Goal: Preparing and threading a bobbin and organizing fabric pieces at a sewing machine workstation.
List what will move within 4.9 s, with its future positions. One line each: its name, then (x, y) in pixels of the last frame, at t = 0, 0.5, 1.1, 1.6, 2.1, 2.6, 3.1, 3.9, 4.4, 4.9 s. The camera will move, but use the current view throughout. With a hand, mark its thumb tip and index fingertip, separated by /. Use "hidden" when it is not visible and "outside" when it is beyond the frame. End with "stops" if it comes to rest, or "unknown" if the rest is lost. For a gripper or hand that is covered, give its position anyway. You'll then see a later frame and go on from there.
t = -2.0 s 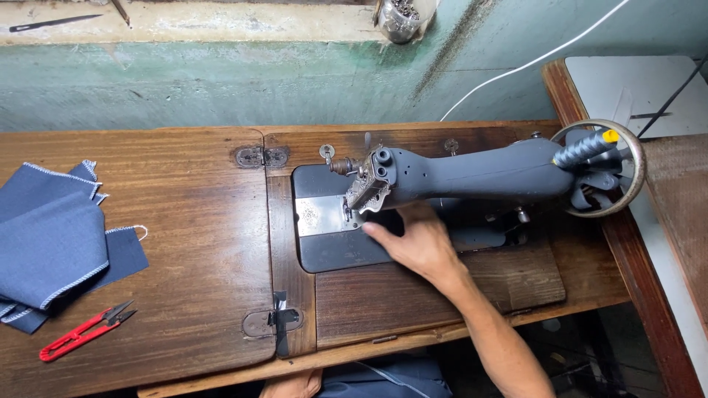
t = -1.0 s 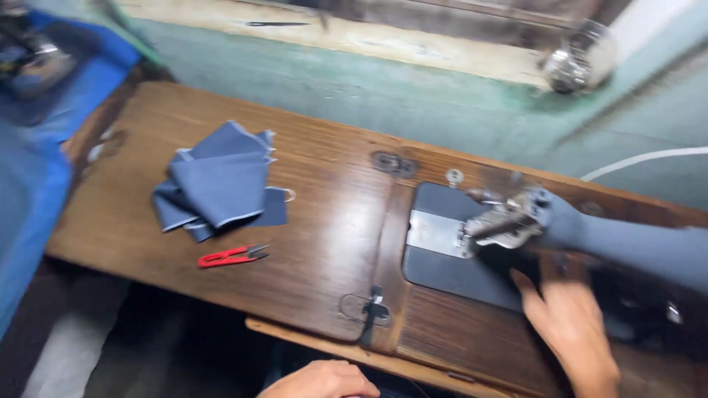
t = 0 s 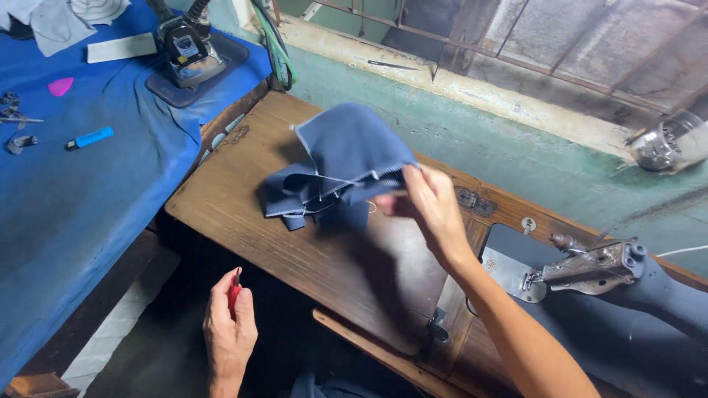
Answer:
red thread snips: (234, 292) (278, 278) (346, 311) (428, 330) (447, 355) (354, 307) (328, 311) (403, 329) (434, 331) (452, 354)
large blue fabric panel: (354, 144) (437, 249) (464, 258) (476, 266) (480, 269) (503, 255) stops
large blue fabric panel: (304, 188) (304, 188) (360, 236) (379, 237) (379, 237) (379, 237) (451, 266) (452, 231) stops
chain of small blue fabric strips: (285, 203) (285, 203) (285, 203) (285, 203) (285, 203) (285, 203) (285, 203) (370, 245) (379, 250) (380, 247)
left hand: (243, 292)/(236, 273) (281, 285)/(277, 265) (342, 321)/(352, 309) (423, 336)/(426, 340) (446, 363)/(447, 371) (351, 316)/(360, 302) (324, 310)/(334, 298) (398, 335)/(410, 334) (430, 335)/(434, 341) (449, 361)/(449, 365)
right hand: (405, 168)/(390, 185) (416, 285)/(413, 283) (439, 303)/(439, 307) (456, 345)/(455, 348) (470, 352)/(461, 358) (405, 322)/(418, 288) (476, 305)/(492, 346) (456, 317)/(457, 320) (460, 345)/(459, 348) (479, 353)/(475, 364)

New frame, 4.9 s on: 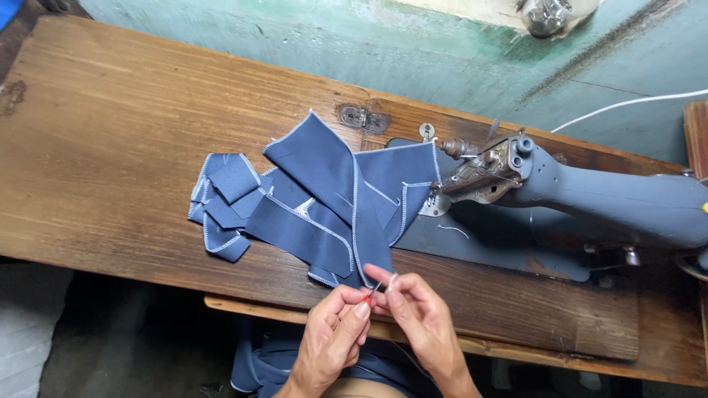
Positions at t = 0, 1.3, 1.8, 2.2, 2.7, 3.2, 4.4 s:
red thread snips: (367, 298) (351, 309) (364, 301) (380, 302) (300, 292) (285, 298) (329, 301)
chain of small blue fabric strips: (254, 210) (279, 213) (281, 212) (275, 213) (231, 206) (260, 203) (271, 221)
left hand: (364, 307)/(368, 308) (345, 317)/(354, 316) (364, 307)/(369, 306) (380, 311)/(383, 310) (295, 302)/(312, 284) (281, 311)/(295, 291) (324, 311)/(338, 296)
right hand: (389, 295)/(388, 305) (382, 295)/(382, 302) (395, 297)/(393, 298) (397, 293)/(397, 300) (301, 219)/(305, 205) (355, 211)/(355, 221) (416, 275)/(415, 264)

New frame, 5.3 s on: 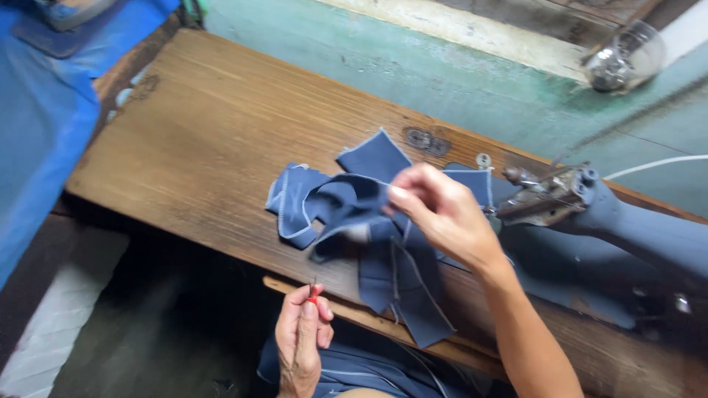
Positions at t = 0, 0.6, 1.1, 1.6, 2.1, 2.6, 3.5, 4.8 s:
red thread snips: (312, 297) (414, 315) (422, 321) (393, 304) (334, 297) (403, 304) (400, 313) (410, 307)
chain of small blue fabric strips: (337, 216) (382, 246) (386, 250) (375, 248) (330, 207) (364, 223) (357, 227) (372, 236)
left hand: (310, 307)/(322, 290) (409, 320)/(420, 321) (416, 323)/(426, 329) (387, 313)/(399, 304) (330, 303)/(345, 291) (398, 308)/(409, 311) (396, 319)/(406, 316) (404, 311)/(411, 312)
right hand: (393, 195)/(394, 199) (447, 312)/(443, 309) (465, 310)/(460, 311) (486, 292)/(515, 265) (350, 221)/(358, 219) (439, 305)/(440, 304) (489, 293)/(499, 287) (428, 309)/(428, 308)

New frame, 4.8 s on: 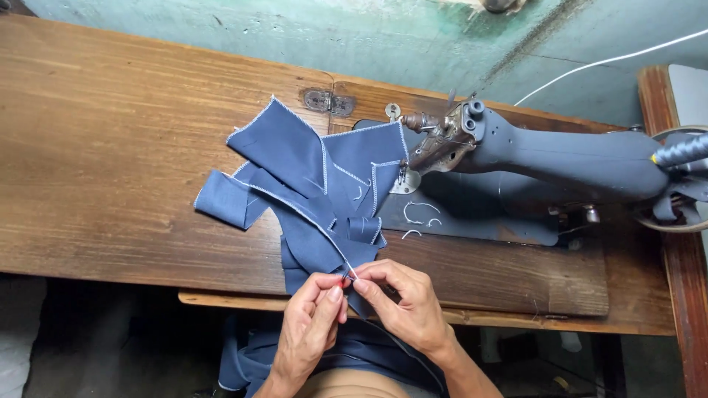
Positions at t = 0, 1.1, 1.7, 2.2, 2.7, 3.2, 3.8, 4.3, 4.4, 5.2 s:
red thread snips: (344, 283) (326, 298) (304, 304) (300, 300) (292, 303) (285, 296) (275, 300) (297, 297) (319, 296) (375, 296)
chain of small blue fabric strips: (285, 221) (293, 221) (293, 221) (293, 221) (293, 221) (293, 221) (268, 211) (326, 231) (326, 235) (322, 229)
white thread scraps: (420, 218) (418, 213) (498, 227) (493, 244) stops
left hand: (337, 290)/(348, 287) (325, 300)/(337, 294) (303, 308)/(315, 295) (298, 308)/(308, 292) (291, 313)/(299, 296) (281, 308)/(293, 291) (272, 315)/(285, 294) (295, 308)/(306, 292) (315, 305)/(328, 295) (369, 303)/(376, 306)
right hand: (356, 284)/(358, 282) (415, 238)/(407, 212) (399, 231)/(397, 218) (486, 253)/(464, 227) (354, 203)/(355, 188) (465, 218)/(457, 218) (225, 172)/(238, 164) (379, 276)/(379, 279) (382, 282)/(383, 288) (405, 276)/(398, 282)

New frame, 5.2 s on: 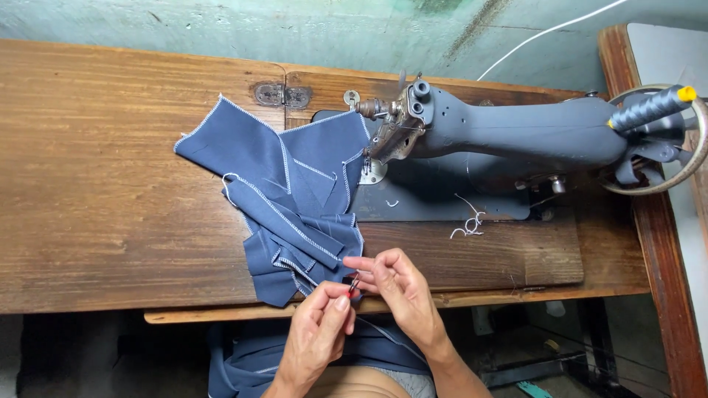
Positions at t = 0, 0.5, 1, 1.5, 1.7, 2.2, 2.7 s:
red thread snips: (351, 291) (293, 293) (262, 300) (308, 292) (314, 277) hidden hidden
chain of small blue fabric strips: (288, 230) (282, 232) (292, 225) (293, 242) (289, 243) (312, 238) (317, 242)
left hand: (344, 299)/(354, 301) (291, 306)/(301, 287) (259, 312)/(275, 294) (306, 304)/(316, 290) (311, 286)/(321, 280) (274, 297)/(282, 282) unknown
right hand: (376, 269)/(372, 275) (359, 224)/(352, 219) (249, 149)/(255, 152) (338, 230)/(336, 239) (329, 250)/(327, 256) (405, 235)/(396, 239) (415, 228)/(413, 207)

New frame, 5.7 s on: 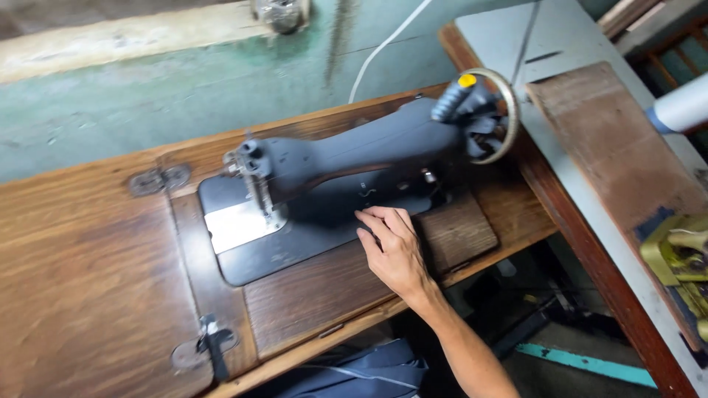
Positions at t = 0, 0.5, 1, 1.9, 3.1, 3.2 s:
red thread snips: hidden hidden outside (347, 271) hidden hidden
white thread scraps: hidden (392, 234) (404, 246) (385, 242) (415, 248) (405, 259)
right hand: (360, 228)/(355, 215) (345, 270)/(346, 261) (339, 252)/(347, 255) (371, 262)/(378, 267) (428, 249)/(431, 219) (436, 260)/(427, 227)

